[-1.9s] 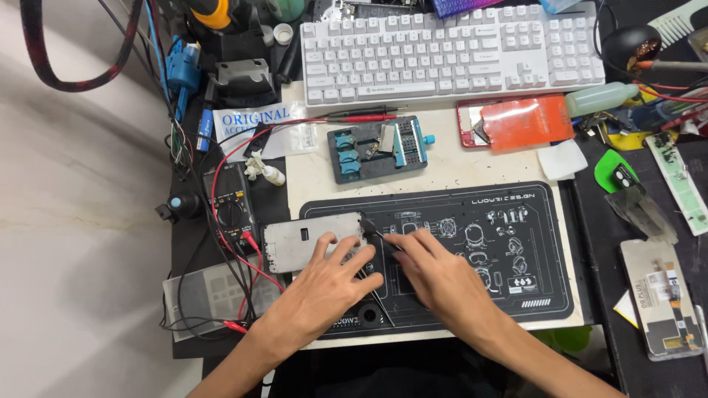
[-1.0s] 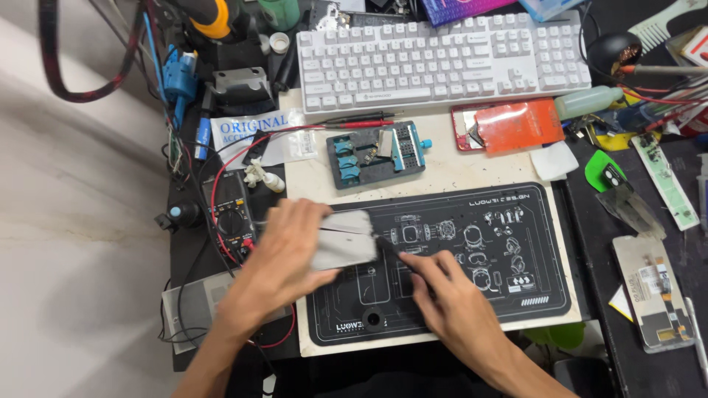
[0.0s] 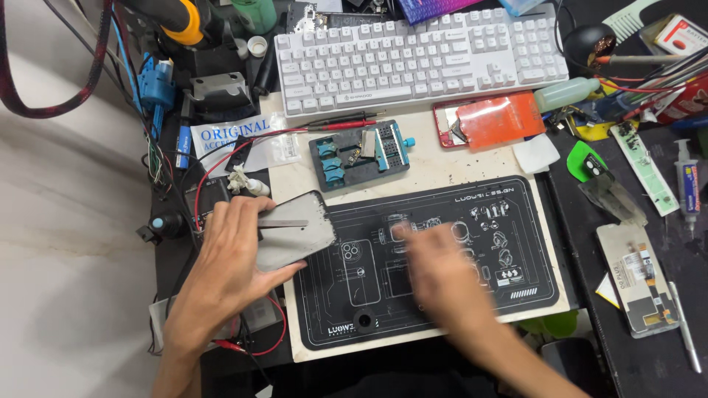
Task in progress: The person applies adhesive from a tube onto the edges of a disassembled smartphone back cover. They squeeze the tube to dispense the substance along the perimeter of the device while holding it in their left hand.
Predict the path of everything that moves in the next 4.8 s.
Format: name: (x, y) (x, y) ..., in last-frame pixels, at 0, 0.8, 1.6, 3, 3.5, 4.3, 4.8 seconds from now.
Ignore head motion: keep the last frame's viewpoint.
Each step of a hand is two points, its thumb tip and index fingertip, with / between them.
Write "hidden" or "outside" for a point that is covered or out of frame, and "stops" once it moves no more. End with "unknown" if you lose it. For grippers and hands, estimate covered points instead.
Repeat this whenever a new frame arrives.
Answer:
gray smartphone back cover: (281, 234) (320, 236) (352, 230) (391, 237) (385, 228) (381, 226) (387, 227)
metal tweezers: (272, 223) (312, 225) (345, 220) (384, 231) (377, 222) (372, 220) (379, 222)
black cleaning brush: (404, 232) (508, 227) (405, 298) (534, 273) (488, 255) (518, 217) (471, 191)
left hand: (299, 269)/(269, 206) (332, 271)/(313, 208) (362, 268)/(346, 201) (408, 273)/(382, 210) (400, 263)/(376, 200) (399, 259)/(371, 197) (402, 261)/(377, 198)
right hand: (420, 252)/(406, 225) (514, 246)/(508, 219) (438, 320)/(414, 289) (549, 302)/(532, 269) (504, 286)/(489, 248) (522, 240)/(519, 206) (481, 222)/(472, 187)

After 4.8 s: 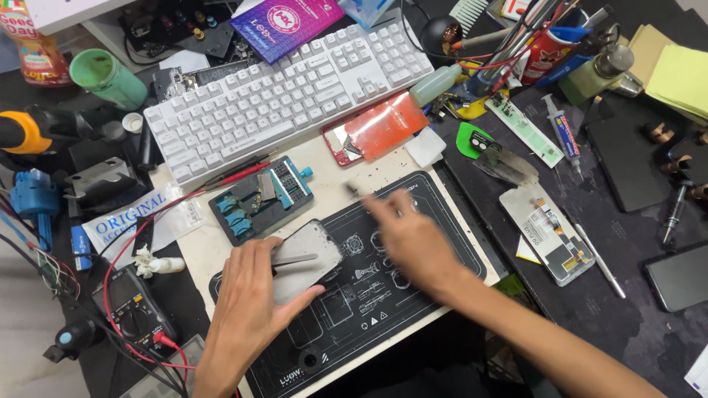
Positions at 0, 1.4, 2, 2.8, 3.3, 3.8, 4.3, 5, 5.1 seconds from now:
gray smartphone back cover: (294, 263) (305, 265) (309, 266) (320, 259) (348, 245) (352, 235) (345, 222) (385, 233) (392, 228)
metal tweezers: (284, 261) (296, 259) (301, 259) (314, 250) (337, 240) (341, 230) (331, 225) hidden hidden
black cleaning brush: (367, 201) (410, 194) (392, 177) (399, 243) (459, 209) (436, 268) (483, 221) hidden hidden
white square wipe pad: (425, 146) (425, 146) (431, 142) (439, 159) stops
left hand: (318, 290)/(276, 238) (328, 291)/(286, 240) (332, 293)/(291, 242) (340, 284)/(307, 234) (373, 274)/(333, 226) (378, 262)/(339, 213) (372, 243)/(344, 204) (369, 207)/(399, 222) (380, 210)/(394, 200)
right hand: (385, 226)/(367, 197) (422, 220)/(409, 193) (408, 199)/(397, 176) (430, 264)/(409, 234) (476, 250)/(461, 217) (464, 293)/(447, 261) (510, 255)/(498, 222) (454, 210)/(468, 194) (420, 219)/(423, 164)

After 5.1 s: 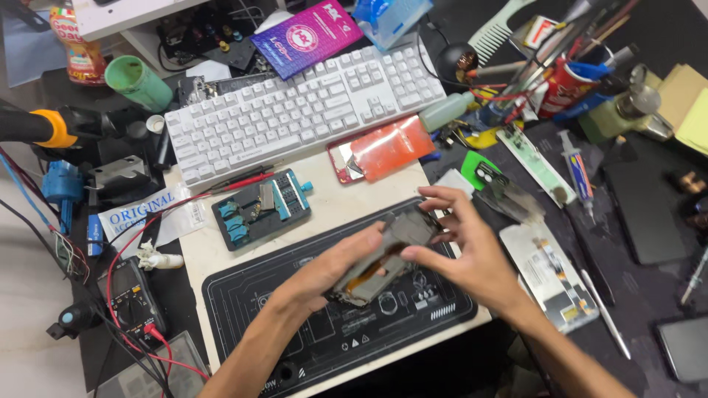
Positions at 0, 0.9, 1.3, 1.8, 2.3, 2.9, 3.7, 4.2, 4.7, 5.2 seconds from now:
gray smartphone back cover: (384, 256) (408, 238) (424, 224) (356, 231) (252, 213) (345, 239) (416, 249) (416, 250) (414, 255) (405, 259)
metal tweezers: hidden (343, 192) (345, 198) (341, 206) (337, 213) stops
small black ring: (287, 374) hidden hidden hidden (310, 320) (413, 193) stops
white and purple adhesive tube: hidden hidden hidden hidden hidden hidden (544, 108) (544, 108) (542, 105) (541, 166)
left hand: (374, 237)/(396, 228) (348, 202)/(344, 172) (352, 219)/(346, 209) (355, 215)/(370, 199) (244, 203)/(269, 185) (352, 229)/(375, 208) (426, 243)/(451, 236) (431, 245)/(451, 236) (427, 249)/(448, 241) (419, 245)/(444, 239)
right hand: (411, 253)/(424, 198) (431, 225)/(441, 218) (454, 226)/(464, 212) (356, 329)/(350, 311) (303, 343)/(294, 320) (420, 232)/(431, 190) (672, 216)/(679, 211) (596, 198)/(594, 191) (534, 114)/(550, 120) (547, 176)/(560, 175)

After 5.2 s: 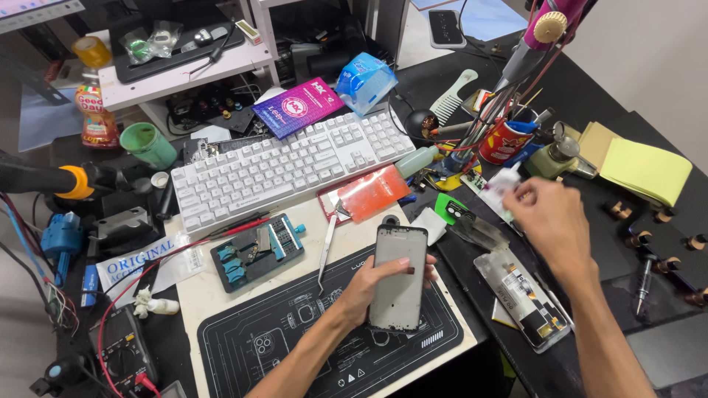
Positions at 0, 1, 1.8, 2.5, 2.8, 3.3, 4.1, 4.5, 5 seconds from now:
gray smartphone back cover: (398, 279) (398, 281) (395, 278) (407, 290) (407, 289) (399, 292) (391, 285) (397, 284) (398, 290)
white and purple adhesive tube: (501, 191) (439, 261) (432, 269) (446, 281) (446, 279) (438, 278) (430, 275) (434, 275) (439, 281)
small black tube cap: hidden (448, 244) (448, 250) (458, 261) (461, 268) (488, 249) hidden hidden hidden
left hand: (409, 263)/(430, 259) (407, 271)/(423, 256) (402, 267)/(425, 264) (418, 281)/(429, 277) (416, 277)/(435, 274) (409, 278)/(429, 276) (400, 271)/(419, 269) (407, 273)/(427, 270) (409, 282)/(415, 277)
right hand: (507, 199)/(517, 198) (453, 254)/(447, 252) (461, 257)/(460, 245) (457, 274)/(465, 263) (458, 284)/(469, 270) (484, 253)/(491, 243) (472, 262)/(468, 247) (458, 270)/(457, 262) (446, 280)/(456, 270)

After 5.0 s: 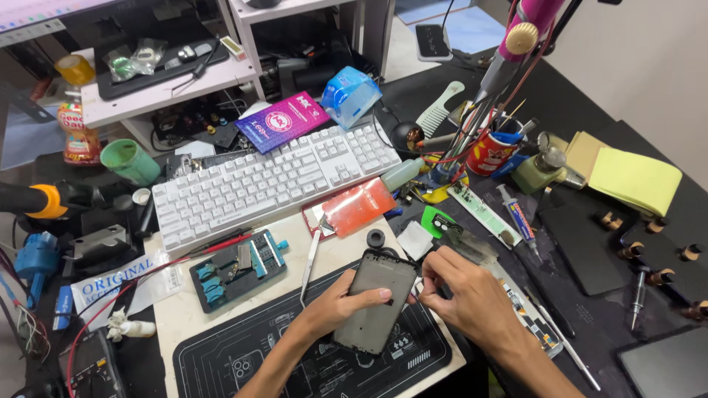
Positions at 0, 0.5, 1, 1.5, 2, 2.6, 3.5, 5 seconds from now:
gray smartphone back cover: (375, 302) (365, 301) (364, 289) (370, 283) (356, 281) (354, 267) (362, 288) (395, 312)
white and purple adhesive tube: (416, 291) (405, 288) (399, 280) (409, 275) (451, 246) (409, 249) (451, 253) (471, 240)
left hand: (385, 293)/(393, 287) (372, 286)/(397, 278) (369, 269)/(402, 268) (368, 257)/(400, 242) (362, 261)/(388, 241) (350, 248)/(380, 231) (335, 237)/(398, 235) (369, 257)/(424, 289)
right hand: (423, 290)/(433, 279) (428, 281)/(425, 279) (439, 255)/(442, 276) (420, 296)/(409, 264) (451, 254)/(445, 241) (423, 279)/(414, 253) (449, 270)/(455, 217) (462, 251)/(459, 230)

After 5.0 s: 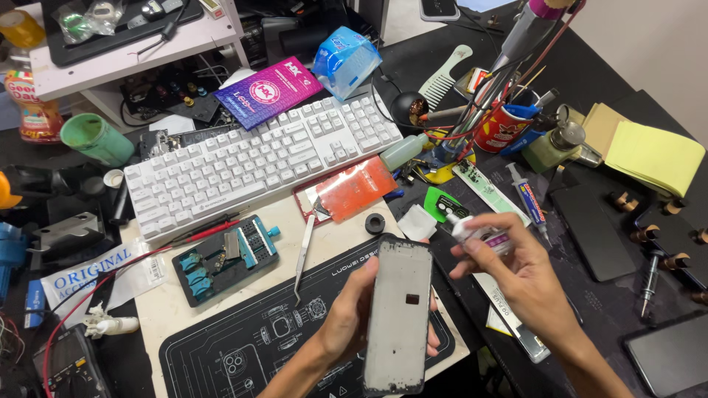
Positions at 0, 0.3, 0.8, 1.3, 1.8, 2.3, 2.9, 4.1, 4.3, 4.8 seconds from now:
gray smartphone back cover: (398, 317) (413, 325) (422, 326) (427, 329) (427, 330) (428, 329) (400, 324) (391, 313) (398, 328) (401, 333)
white and purple adhesive tube: (481, 237) (467, 245) (466, 248) (466, 248) (463, 247) (464, 249) (499, 222) (399, 294) (396, 297) (393, 306)
left hand: (370, 257)/(430, 290) (393, 281)/(431, 274) (425, 309)/(437, 256) (442, 320)/(437, 253) (444, 324)/(439, 257) (438, 323)/(435, 261) (366, 264)/(433, 254) (344, 328)/(382, 261) (351, 335)/(383, 270) (354, 334)/(395, 275)
right hand: (471, 249)/(468, 225) (455, 266)/(447, 258) (452, 269)/(445, 265) (450, 270)/(451, 260) (450, 271)/(453, 263) (450, 272)/(456, 265) (490, 231)/(476, 239) (400, 320)/(384, 277) (392, 320)/(377, 275) (388, 318)/(377, 288)

